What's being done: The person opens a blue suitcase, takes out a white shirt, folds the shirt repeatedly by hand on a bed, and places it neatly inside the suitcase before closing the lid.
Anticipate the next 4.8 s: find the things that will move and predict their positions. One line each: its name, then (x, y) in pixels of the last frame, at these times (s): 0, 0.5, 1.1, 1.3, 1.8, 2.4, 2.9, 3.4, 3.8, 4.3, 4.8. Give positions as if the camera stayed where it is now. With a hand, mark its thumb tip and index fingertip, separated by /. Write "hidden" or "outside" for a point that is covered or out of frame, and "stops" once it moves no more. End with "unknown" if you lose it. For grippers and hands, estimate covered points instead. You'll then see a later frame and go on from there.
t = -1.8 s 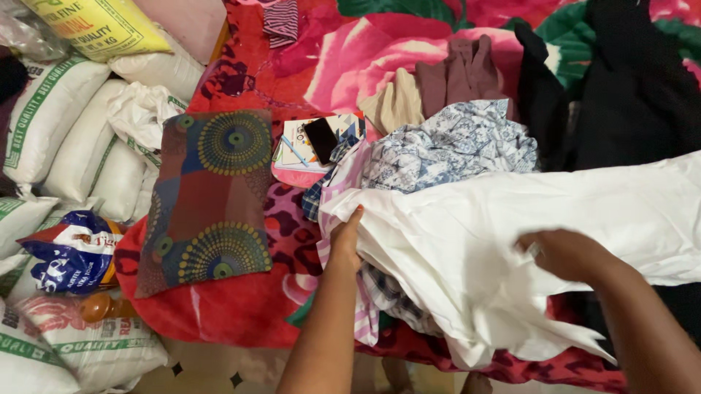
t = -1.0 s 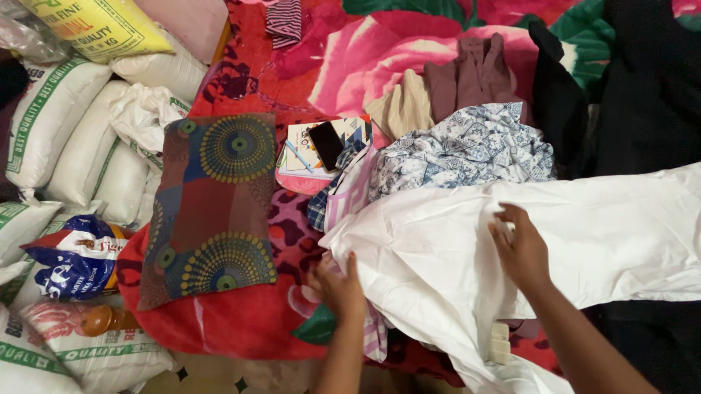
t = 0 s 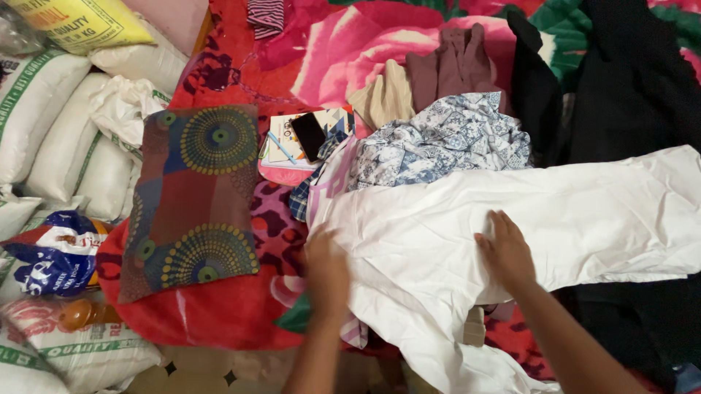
white shirt: (471, 241) (485, 241) (482, 237) (479, 233) (496, 229) (470, 178) (466, 170) (461, 180) (461, 190) (464, 197) (463, 200)
left hand: (340, 255)/(337, 234) (338, 222)/(322, 209) (345, 192)/(350, 185) (347, 193)/(351, 182) (348, 212)/(350, 199) (329, 124)/(322, 119) (400, 161)/(384, 132) (432, 215)/(423, 183) (441, 257)/(452, 230) (448, 266)/(457, 237) (448, 269)/(454, 241)
right hand: (478, 235)/(492, 210) (515, 236)/(533, 218) (493, 197)/(495, 181) (513, 194)/(518, 171) (553, 184)/(561, 171) (584, 104)/(601, 97) (481, 153)/(499, 118) (463, 271)/(477, 246) (458, 324)/(483, 305) (465, 352)/(484, 335) (465, 369)/(481, 353)

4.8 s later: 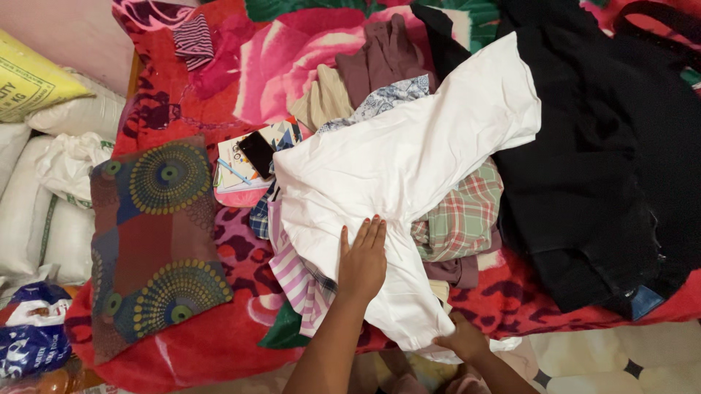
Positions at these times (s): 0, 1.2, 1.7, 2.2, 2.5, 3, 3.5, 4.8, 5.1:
white shirt: (391, 181) (387, 194) (379, 163) (391, 118) (398, 130) (413, 136) (419, 131) (417, 134) (416, 127)
left hand: (382, 249)/(381, 221) (306, 192)/(324, 194) (303, 177)/(321, 197) (317, 178)/(328, 179) (329, 175)/(328, 175) (339, 165)/(337, 174) (359, 144)/(357, 142) (379, 120)/(372, 123) (375, 133)/(366, 129)
right hand: (435, 341)/(449, 322) (475, 221)/(449, 184) (447, 137)/(420, 118) (474, 21)/(452, 25) (534, 22)/(493, 22) (494, 112)/(490, 113) (506, 100)/(503, 108) (527, 89)/(525, 96) (504, 84)/(528, 67)

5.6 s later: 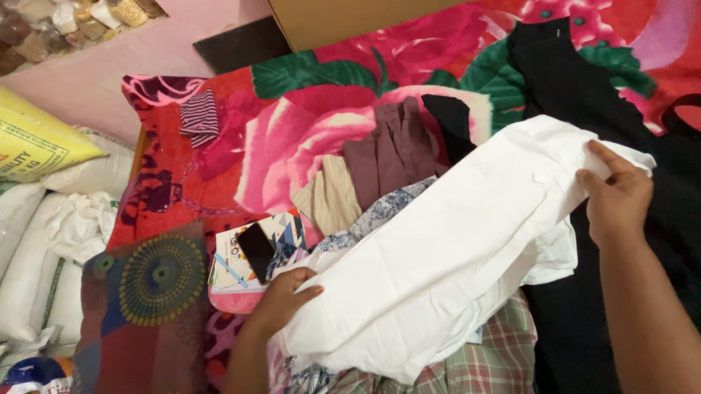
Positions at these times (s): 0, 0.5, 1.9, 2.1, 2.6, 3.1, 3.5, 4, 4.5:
white shirt: (449, 257) (427, 283) (378, 325) (351, 352) (313, 372) (381, 327) (392, 324) (388, 333) (389, 330)
left hand: (322, 292)/(324, 286) (300, 297)/(291, 298) (217, 388)/(243, 349) outside/(192, 375) outside (386, 388)/(360, 338) outside/(341, 365) (368, 375)/(336, 333) (296, 367)/(279, 361)
right hand: (578, 177)/(590, 149) (455, 333)/(459, 300) outside/(355, 387) outside outside/(246, 380) (391, 328)/(365, 320) (399, 330)/(379, 323) (407, 321)/(417, 285) (430, 324)/(424, 300)

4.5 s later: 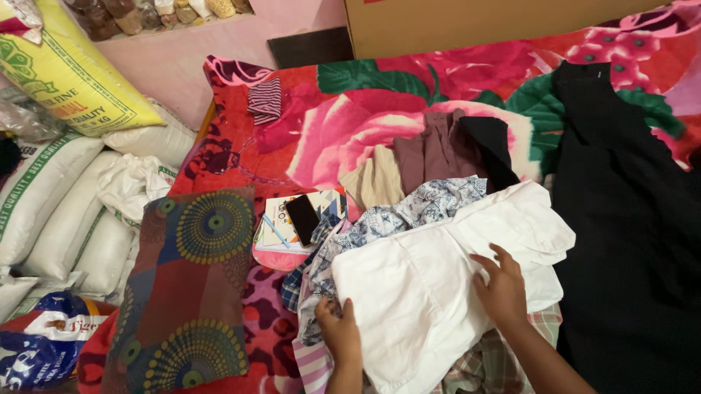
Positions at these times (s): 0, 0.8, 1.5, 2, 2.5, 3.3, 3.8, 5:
white shirt: (438, 279) (387, 314) (459, 299) (455, 301) (455, 296) (455, 303) (439, 298) (450, 281)
left hand: (350, 298)/(331, 294) (335, 313)/(340, 299) (452, 318)/(440, 281) (376, 276)/(366, 261) (364, 256)/(361, 262) (403, 284)/(387, 267) (477, 357)/(471, 356) (492, 355)/(482, 338)
right hand: (475, 280)/(473, 258) (377, 305)/(362, 281) (451, 296)/(430, 289) (466, 372)/(458, 365) (451, 390)/(439, 368) (451, 366)/(453, 361) (463, 251)/(470, 248) (462, 201)/(459, 199)

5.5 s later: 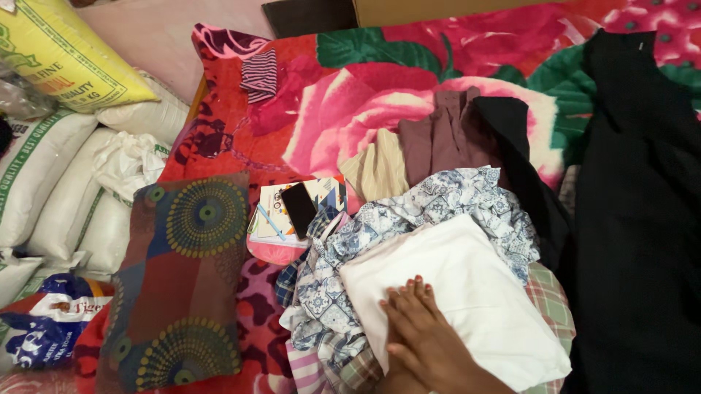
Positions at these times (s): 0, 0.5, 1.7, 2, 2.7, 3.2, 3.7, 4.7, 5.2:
white shirt: (455, 301) (431, 308) (439, 317) (438, 317) (436, 308) (435, 308) (444, 306) (446, 294) (440, 287)
left hand: (435, 330)/(428, 284) (473, 386)/(445, 320) outside (435, 366)/(425, 320) outside/(421, 311) (439, 386)/(406, 310) (418, 295)/(404, 260) (364, 247)/(362, 248) (357, 251)/(354, 251)
right hand: (392, 346)/(389, 303) (503, 316)/(514, 282) (449, 332)/(455, 294) (445, 346)/(444, 302) (485, 330)/(500, 293) (470, 289)/(475, 254) (405, 303)/(404, 268) (365, 245)/(369, 246) (435, 203)/(446, 212)

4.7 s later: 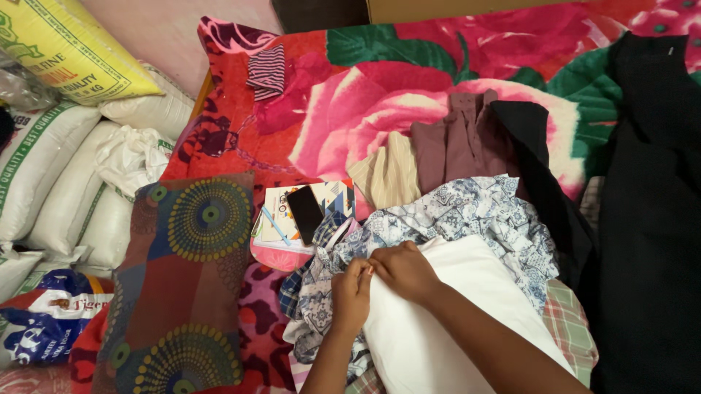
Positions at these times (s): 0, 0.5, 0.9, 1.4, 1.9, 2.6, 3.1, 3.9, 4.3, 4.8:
white shirt: (460, 323) (452, 313) (448, 313) (441, 304) (434, 307) (433, 322) (428, 324) (435, 356) (432, 360) (436, 356)
left hand: (372, 268)/(370, 269) (364, 270)/(360, 271) (376, 286)/(360, 276) (341, 287)/(340, 296) (429, 321)/(409, 281) outside/(402, 315) outside outside outside outside
right hand: (373, 266)/(377, 266) (448, 220)/(458, 229) (481, 248)/(488, 255) (466, 239)/(477, 234) (410, 278)/(410, 248) (555, 338)/(564, 331) (534, 347)/(541, 348) (561, 366)/(565, 355) (523, 389)/(514, 377) (534, 361)/(531, 335)

